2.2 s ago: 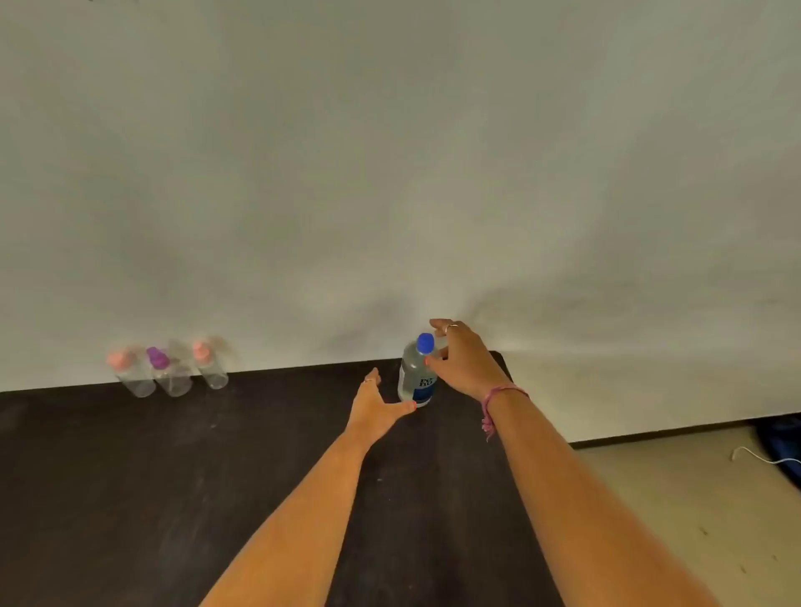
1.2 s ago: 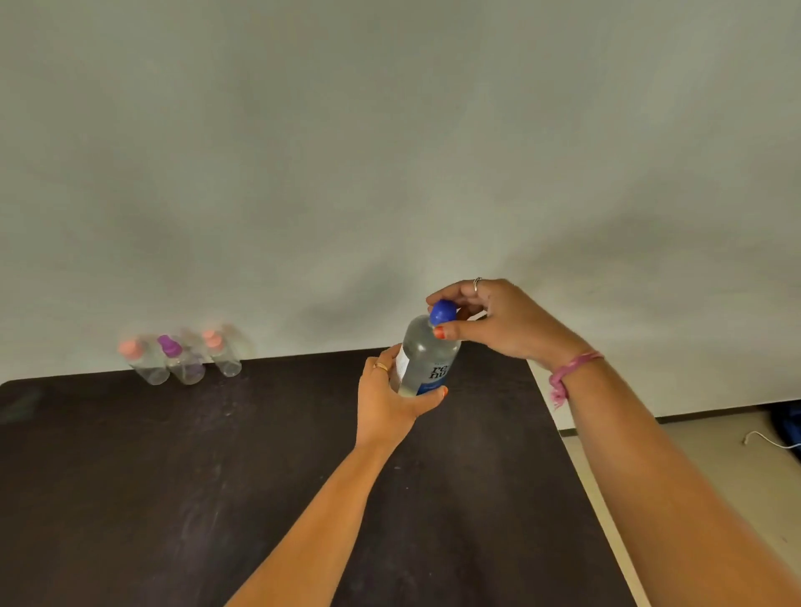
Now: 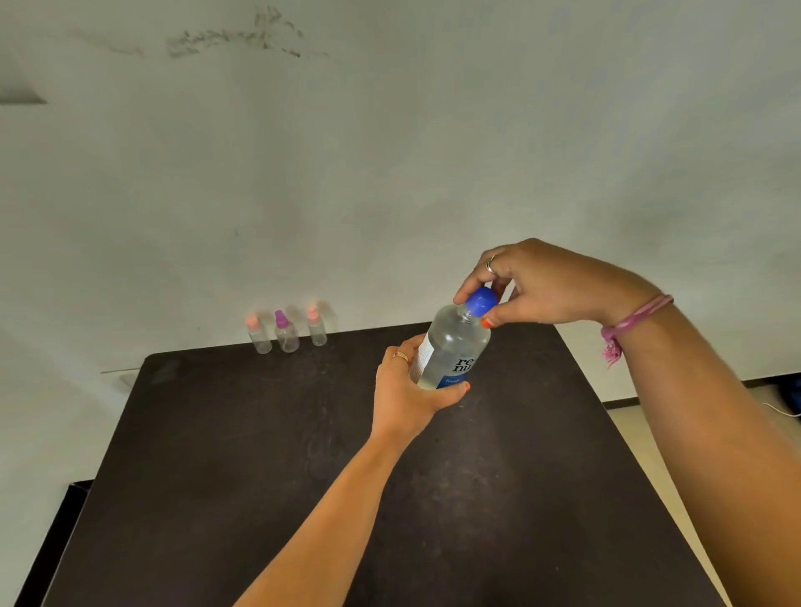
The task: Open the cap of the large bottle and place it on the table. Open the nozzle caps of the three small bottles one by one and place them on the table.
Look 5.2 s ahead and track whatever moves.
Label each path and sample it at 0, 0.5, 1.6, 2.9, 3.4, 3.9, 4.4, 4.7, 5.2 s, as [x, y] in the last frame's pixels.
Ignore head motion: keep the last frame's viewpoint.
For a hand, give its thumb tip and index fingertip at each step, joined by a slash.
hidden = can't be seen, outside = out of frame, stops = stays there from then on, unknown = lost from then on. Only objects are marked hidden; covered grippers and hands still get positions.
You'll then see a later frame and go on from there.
large clear bottle with blue label: [451, 347] [456, 393] [510, 463] [499, 465] stops
blue bottle cap: [482, 302] [534, 373] [529, 510] hidden hidden hidden hidden [526, 511] [526, 511]
slim clear spray bottle: [317, 332] [317, 332] [317, 332] [317, 332] [317, 332] [318, 333] [312, 371] [302, 376] [336, 370]
pink spray nozzle: [313, 312] [313, 312] [313, 312] [313, 312] [313, 312] [320, 322] [315, 343] [307, 342] [347, 329]
left hand: [467, 383]/[431, 340] [472, 428]/[433, 383] [517, 497]/[486, 450] [276, 419]/[270, 388] [232, 382]/[230, 358] [248, 391]/[252, 371] [279, 399]/[267, 366] [308, 393]/[285, 353] [333, 401]/[322, 364]
right hand: [480, 320]/[456, 303] [524, 389]/[532, 357] [527, 529]/[527, 495] [358, 360]/[352, 341] [314, 322]/[308, 305] [319, 325]/[316, 316] [310, 340]/[307, 335] [305, 331]/[303, 332] [320, 352]/[320, 340]

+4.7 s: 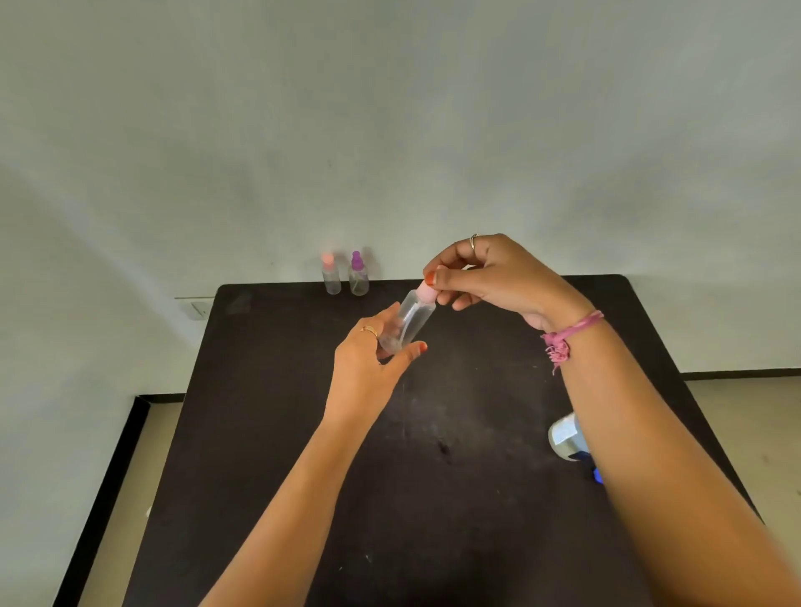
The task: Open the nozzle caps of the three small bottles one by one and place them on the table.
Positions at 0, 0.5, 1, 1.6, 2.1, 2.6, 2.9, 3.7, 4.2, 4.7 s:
slim clear spray bottle: [405, 323] [454, 323] [459, 336] [461, 343] [468, 347] [438, 359] [449, 381] [464, 430] [465, 435] [465, 437]
pink spray nozzle: [428, 289] [501, 281] [503, 301] [506, 306] [518, 303] [600, 268] [558, 352] [494, 463] [489, 467] [480, 475]
left hand: [421, 341]/[394, 298] [469, 353]/[449, 314] [477, 375]/[453, 331] [481, 380]/[455, 335] [482, 382]/[458, 337] [453, 389]/[428, 356] [462, 396]/[440, 371] [471, 450]/[459, 430] [472, 459]/[455, 424] [399, 437]/[392, 403]
right hand: [433, 277]/[428, 278] [477, 301]/[470, 288] [499, 335]/[466, 298] [503, 337]/[470, 283] [490, 327]/[495, 315] [577, 285]/[568, 259] [542, 350]/[553, 342] [487, 459]/[489, 456] [480, 466]/[491, 457] [511, 403]/[508, 388]

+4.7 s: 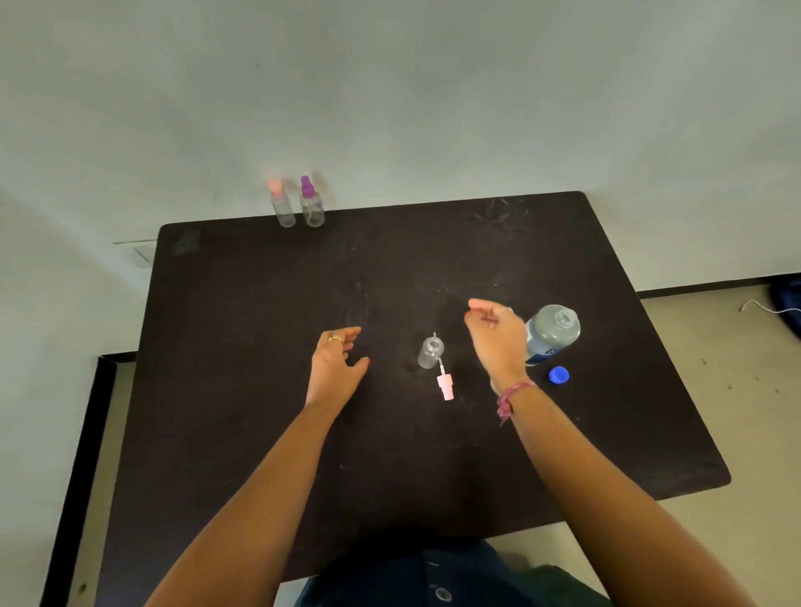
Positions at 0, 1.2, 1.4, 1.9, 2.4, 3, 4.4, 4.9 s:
small clear bottle with purple print: [313, 210] [313, 210] [318, 213] [290, 251] [316, 252] [350, 265] [311, 303] [326, 327]
purple spray nozzle: [307, 186] [307, 186] [317, 195] [296, 213] [337, 195] [380, 216] [424, 210] [388, 338]
left hand: [366, 358]/[357, 328] [263, 273]/[270, 261] [263, 275]/[271, 264] [306, 260]/[275, 228] [330, 264]/[294, 229] [361, 290]/[328, 245] [327, 321]/[298, 294] [342, 341]/[317, 319]
right hand: [471, 315]/[469, 302] [315, 192]/[303, 177] [320, 194]/[314, 191] [295, 204]/[291, 203] [313, 206]/[326, 213] [359, 221]/[366, 209] [417, 220]/[411, 197] [381, 338]/[387, 334]

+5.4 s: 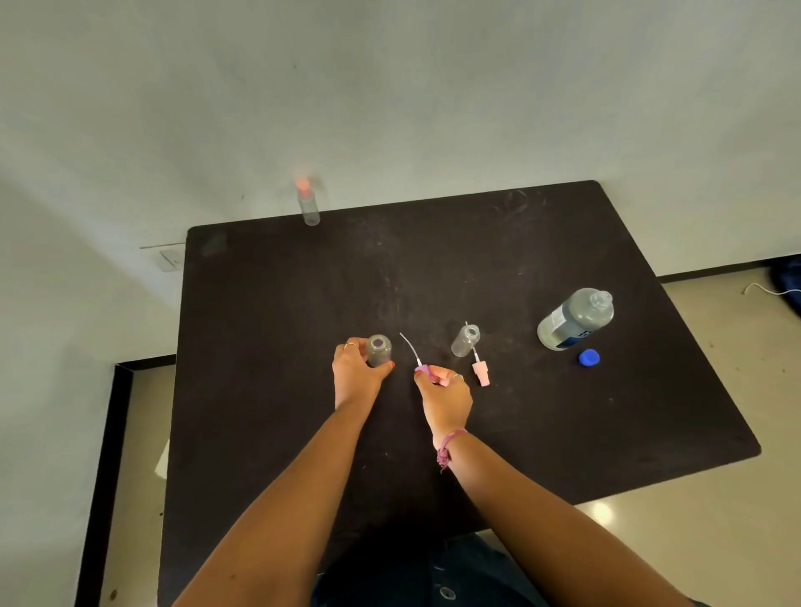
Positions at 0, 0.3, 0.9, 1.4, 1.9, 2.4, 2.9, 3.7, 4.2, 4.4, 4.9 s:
slim frosted bottle: [309, 210] [309, 210] [309, 210] [309, 210] [309, 210] [317, 214] [315, 212] [348, 222] [345, 234] [338, 241] [302, 270]
peach-pink screw cap: [303, 186] [303, 186] [303, 186] [303, 186] [303, 186] [321, 197] [319, 168] [356, 169] [349, 182] [343, 189] [335, 185]
left hand: [391, 364]/[370, 345] [397, 364]/[376, 346] [355, 370]/[346, 340] [278, 299]/[276, 290] [257, 281]/[256, 272] [267, 273]/[265, 264] [331, 226]/[300, 197] [358, 245]/[335, 214] [352, 261]/[329, 230] [343, 266]/[322, 238] [308, 298]/[291, 271]
right hand: [420, 367]/[422, 368] [416, 368]/[425, 369] [423, 345]/[428, 329] [339, 220]/[335, 201] [311, 206]/[294, 182] [318, 197]/[317, 188] [312, 164]/[313, 166] [352, 190]/[337, 164] [334, 199]/[333, 179] [317, 213]/[306, 162] [343, 202]/[311, 186]

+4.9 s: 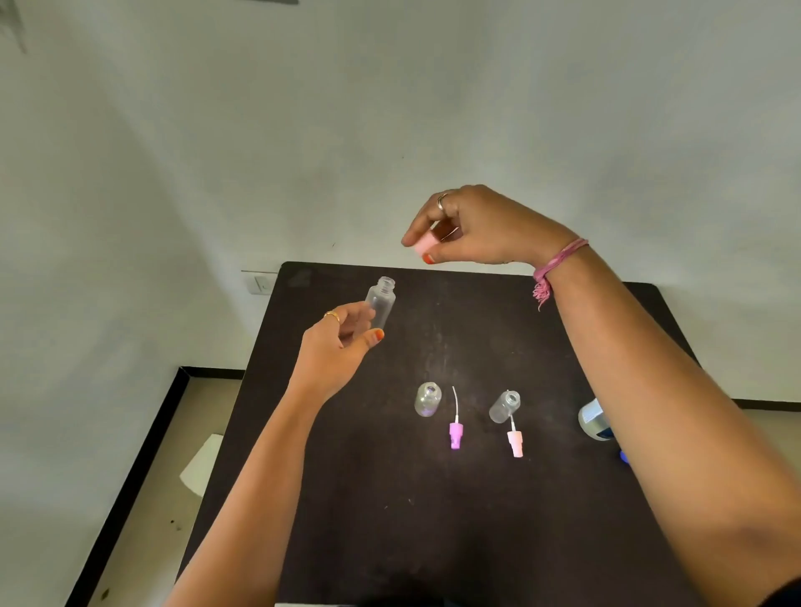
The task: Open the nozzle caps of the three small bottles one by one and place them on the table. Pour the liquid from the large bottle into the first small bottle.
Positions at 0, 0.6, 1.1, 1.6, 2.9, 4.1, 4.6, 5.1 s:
large clear bottle with blue label: [598, 418] [598, 418] [598, 418] [598, 418] [598, 418] [627, 408] [680, 362] [787, 293]
slim clear spray bottle: [504, 407] [504, 407] [504, 407] [504, 407] [504, 407] [503, 402] [555, 339] [655, 281]
slim frosted bottle: [378, 307] [352, 369] [363, 386] [372, 398] [384, 400] stops
peach-pink screw cap: [427, 244] [395, 361] [392, 420] [389, 438] [400, 440] stops
left hand: [379, 329]/[369, 306] [362, 383]/[345, 361] [371, 402]/[354, 382] [378, 413]/[367, 392] [495, 378]/[474, 353] [515, 414]/[503, 389] [574, 347]/[568, 324] [686, 285]/[666, 250]
right hand: [428, 258]/[407, 243] [394, 361]/[398, 356] [389, 421]/[392, 415] [389, 445]/[389, 435] [622, 433]/[642, 423] [603, 414]/[630, 388] [646, 360]/[683, 333] [725, 303]/[773, 246]

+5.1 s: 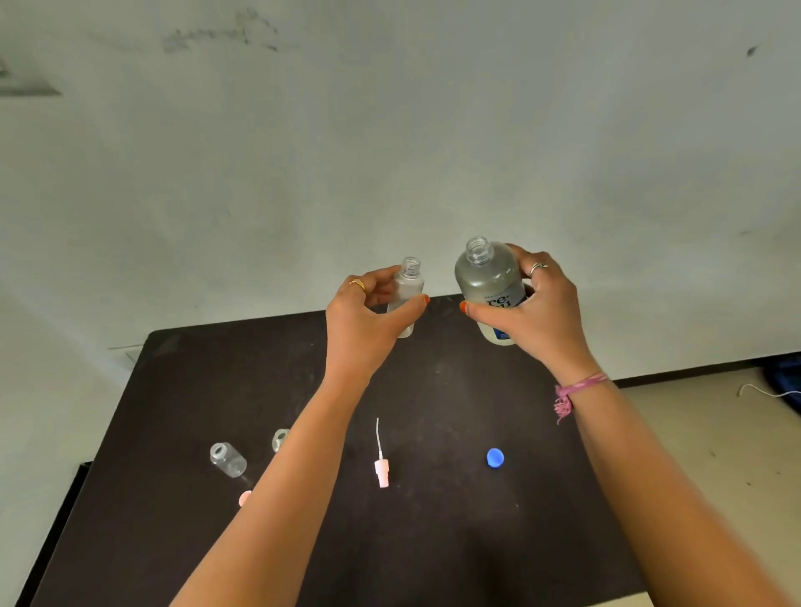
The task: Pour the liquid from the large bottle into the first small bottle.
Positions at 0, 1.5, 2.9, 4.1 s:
large clear bottle with blue label: [492, 290] [513, 194] [514, 186] [515, 187]
slim clear spray bottle: [405, 298] [442, 245] stops
left hand: [422, 297]/[402, 270] [465, 247]/[431, 223] stops
right hand: [465, 306]/[491, 250] [495, 238]/[506, 153] [504, 222]/[508, 142] [506, 222]/[511, 142]

